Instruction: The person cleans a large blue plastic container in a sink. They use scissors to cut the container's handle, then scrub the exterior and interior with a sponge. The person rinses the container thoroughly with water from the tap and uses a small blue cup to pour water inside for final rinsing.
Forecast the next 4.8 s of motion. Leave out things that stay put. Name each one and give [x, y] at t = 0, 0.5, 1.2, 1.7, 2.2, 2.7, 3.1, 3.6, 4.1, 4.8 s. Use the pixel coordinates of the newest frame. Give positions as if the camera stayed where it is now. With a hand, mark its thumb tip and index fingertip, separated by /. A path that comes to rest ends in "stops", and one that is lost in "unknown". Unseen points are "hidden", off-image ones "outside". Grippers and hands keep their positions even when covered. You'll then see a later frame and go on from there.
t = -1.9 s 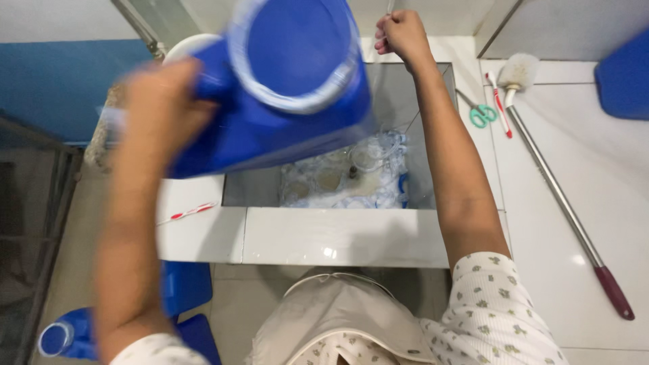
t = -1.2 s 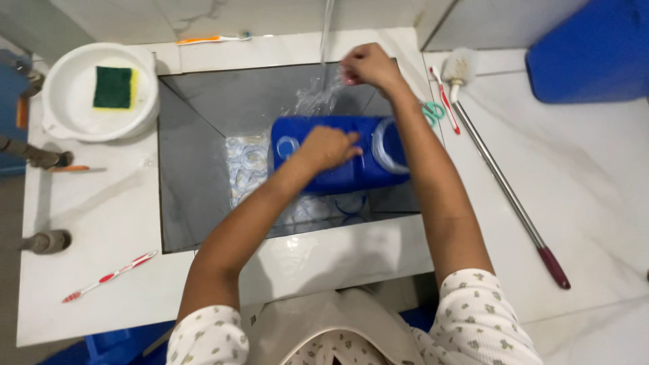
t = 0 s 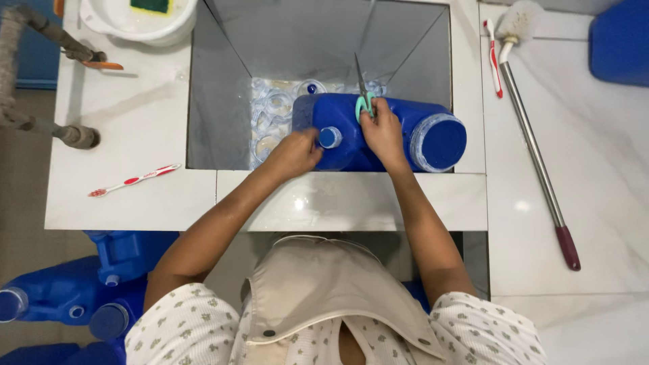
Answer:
large blue plastic container: [370, 134] [361, 137] [358, 146] [358, 146] [358, 146] [358, 146] [358, 146] [358, 146] [358, 146] [263, 142]
scissors with mint green handles: [363, 94] [357, 98] [324, 142] [298, 154] [294, 124] [266, 125] [306, 83] [374, 40] [451, 108] [307, 135]
small blue cap: [329, 137] [325, 137] [284, 107] [278, 104] [283, 109] [287, 103] [296, 95] [307, 85] [160, 102] [162, 106]
large round blue lid: [442, 144] [431, 150] [433, 160] [433, 160] [433, 160] [433, 160] [433, 160] [433, 160] [433, 160] [296, 145]
white printed plastic seal strip: [417, 144] [406, 150] [401, 166] [401, 166] [401, 166] [401, 166] [401, 166] [401, 166] [401, 166] [273, 122]
left hand: [321, 149]/[318, 136] [331, 154]/[323, 131] [293, 115]/[286, 102] [285, 113]/[277, 83] [291, 118]/[270, 77] [302, 116]/[279, 62] [300, 108]/[294, 64] [312, 97]/[304, 65] [161, 98]/[149, 97] [292, 124]/[298, 110]
right hand: [365, 111]/[370, 103] [359, 111]/[365, 104] [333, 137]/[327, 148] [319, 138]/[312, 168] [302, 119]/[311, 102] [302, 118]/[301, 103] [314, 85]/[319, 75] [370, 50]/[374, 44] [445, 115]/[454, 116] [312, 132]/[320, 114]

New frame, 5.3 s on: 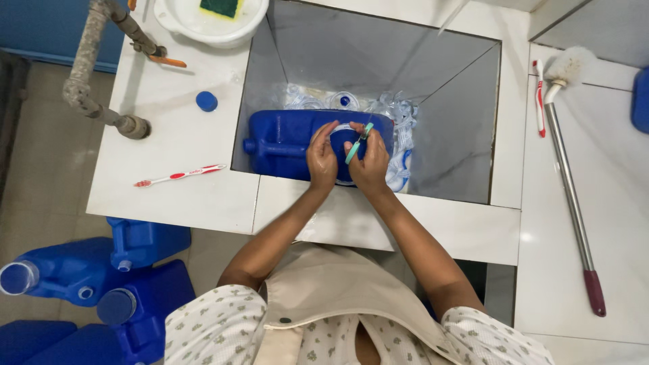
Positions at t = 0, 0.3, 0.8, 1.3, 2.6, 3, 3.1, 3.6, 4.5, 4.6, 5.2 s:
scissors with mint green handles: [360, 141] [363, 149] [340, 152] [323, 125] [409, 113] [409, 143] [427, 151] [399, 138] [366, 120] [358, 114] [387, 72]
white printed plastic seal strip: [344, 127] [335, 123] [339, 119] [326, 173] [380, 148] [392, 163] [398, 138] [463, 28] hidden hidden hidden
left hand: [328, 139]/[336, 123] [327, 133]/[327, 122] [331, 130]/[328, 125] [329, 131]/[324, 132] [383, 201]/[377, 194] [410, 208]/[402, 212] [420, 192]/[413, 200] [395, 23]/[400, 40] [337, 126]/[332, 114] [330, 128]/[324, 117] [347, 148]/[337, 121]
right hand: [346, 140]/[357, 126] [355, 147]/[357, 156] [344, 144]/[345, 171] [344, 130]/[344, 112] [406, 122]/[413, 110] [410, 155]/[416, 148] [418, 159]/[421, 153] [388, 132]/[383, 133] [355, 125]/[361, 114] [347, 122]/[354, 111] [379, 72]/[371, 73]

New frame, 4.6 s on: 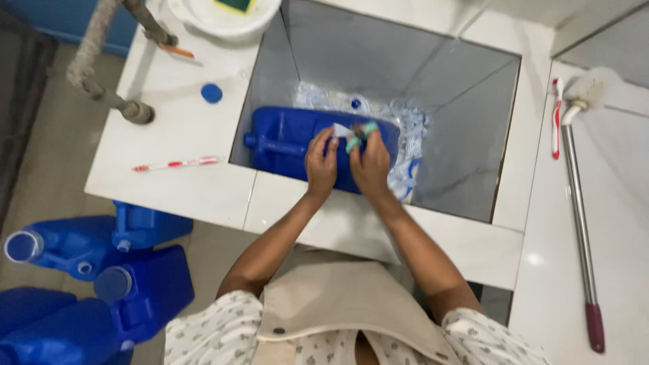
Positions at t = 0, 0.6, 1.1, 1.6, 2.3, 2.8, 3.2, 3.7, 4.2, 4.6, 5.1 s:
large blue plastic container: [319, 147] [318, 152] [321, 154] [330, 137] [330, 137] [330, 137] [330, 137] [330, 137] [330, 137] [334, 138] [369, 124]
scissors with mint green handles: [361, 136] [396, 92] [339, 126] [376, 13] outside stops
large round blue lid: [345, 158] [352, 159] [338, 163] [320, 57] [280, 57] [301, 46] [322, 36] [300, 42] [248, 65] [234, 73] [234, 73]
yellow and green sponge: [235, 5] [235, 5] [235, 5] [235, 5] outside [285, 9] [294, 29] outside outside [291, 10] [349, 37]
left hand: [335, 142]/[330, 131] [350, 166]/[342, 137] [339, 173]/[310, 152] [295, 45]/[290, 40] [274, 55]/[276, 41] [288, 33]/[310, 29] [289, 22]/[327, 25] [271, 25]/[303, 27] [275, 84]/[276, 74] [308, 145]/[309, 119] [375, 127]/[361, 114]
right hand: [352, 139]/[360, 128] [389, 90]/[381, 89] [336, 133]/[334, 124] [370, 28]/[391, 18] outside [307, 46]/[301, 6] [313, 58]/[310, 25] [309, 38]/[307, 7] outside [320, 31]/[302, 17] [396, 83]/[403, 71]

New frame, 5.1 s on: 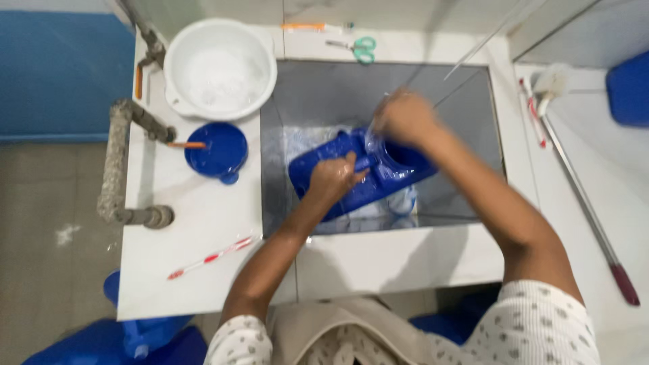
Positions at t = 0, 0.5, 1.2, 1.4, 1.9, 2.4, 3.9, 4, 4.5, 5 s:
large blue plastic container: [360, 170] [361, 157] [360, 144] [337, 151] [327, 161] [326, 152] [359, 164] [362, 168] [359, 160] [347, 155]
yellow and green sponge: [329, 103] [390, 114] [351, 154] [329, 196] [343, 121] [356, 95] [404, 115] [396, 97] [422, 86] [404, 150]
left hand: [367, 173]/[351, 164] [348, 146]/[327, 146] [326, 133]/[310, 132] [297, 140]/[285, 147] [282, 144]/[276, 157] [281, 143]/[272, 159] [340, 126]/[320, 122] [344, 129]/[330, 124] [358, 137]/[348, 125] [328, 126]/[319, 125]
right hand: [376, 130]/[379, 118] [376, 125]/[378, 114] [343, 184]/[330, 167] [336, 214]/[325, 199] [337, 144]/[340, 130] [347, 124]/[353, 110] [376, 131]/[384, 117] [360, 114]/[370, 97] [387, 86]/[384, 95] [380, 159]/[395, 151]

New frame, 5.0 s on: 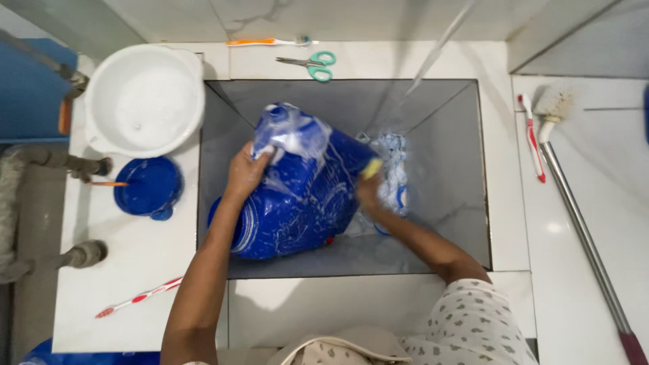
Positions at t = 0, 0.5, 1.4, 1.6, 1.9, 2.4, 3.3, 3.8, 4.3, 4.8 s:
large blue plastic container: [296, 182] [298, 194] [361, 198] [368, 194] [361, 188] [367, 196] [357, 194] [367, 189] [365, 198] [357, 182]
yellow and green sponge: [371, 169] [350, 202] [406, 151] [440, 122] [380, 162] [452, 143] hidden hidden [421, 175] [389, 106]
left hand: [272, 152]/[267, 149] [273, 145]/[262, 145] [362, 172]/[341, 153] [373, 186]/[341, 175] [363, 174]/[345, 167] [368, 181]/[362, 168] [351, 173]/[350, 168] [368, 184]/[366, 176] [353, 183]/[350, 177] [360, 174]/[347, 159]
right hand: [354, 173]/[373, 163] [338, 192]/[348, 180] [409, 168]/[396, 142] [436, 127]/[431, 116] [380, 171]/[390, 154] [444, 131]/[453, 120] [390, 102]/[409, 98] [382, 93]/[394, 95] [382, 194]/[388, 181] [388, 102]/[388, 82]

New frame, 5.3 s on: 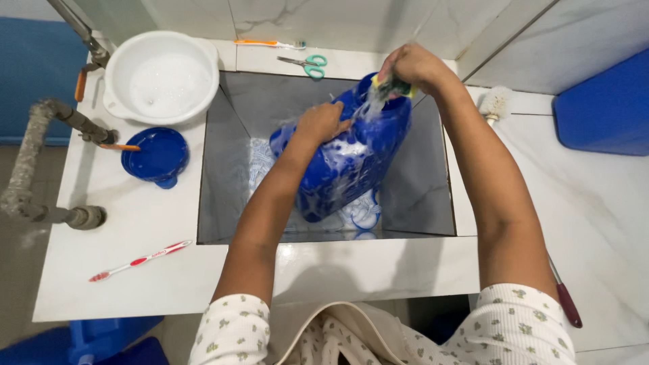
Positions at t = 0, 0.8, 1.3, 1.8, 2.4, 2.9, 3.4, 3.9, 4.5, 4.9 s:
large blue plastic container: [345, 150] [359, 145] [318, 153] [300, 156] [314, 154] [322, 161] [352, 148] [359, 151] [346, 147] [321, 162]
yellow and green sponge: [392, 87] [382, 89] [371, 101] [186, 64] [167, 86] stops
left hand: [351, 122]/[338, 111] [377, 109]/[377, 100] [304, 135]/[287, 136] [294, 139]/[276, 137] [302, 138]/[285, 144] [315, 144]/[296, 140] [363, 124]/[359, 103] [378, 118]/[383, 105] [339, 113]/[343, 97] [311, 158]/[293, 150]
right hand: [392, 72]/[379, 78] [387, 81]/[373, 75] [376, 85]/[363, 90] [204, 58]/[206, 36] [377, 85]/[367, 84] [381, 77]/[369, 83] [378, 67]/[367, 75] [376, 81]/[367, 85] [377, 85]/[369, 88] [376, 90]/[372, 93]

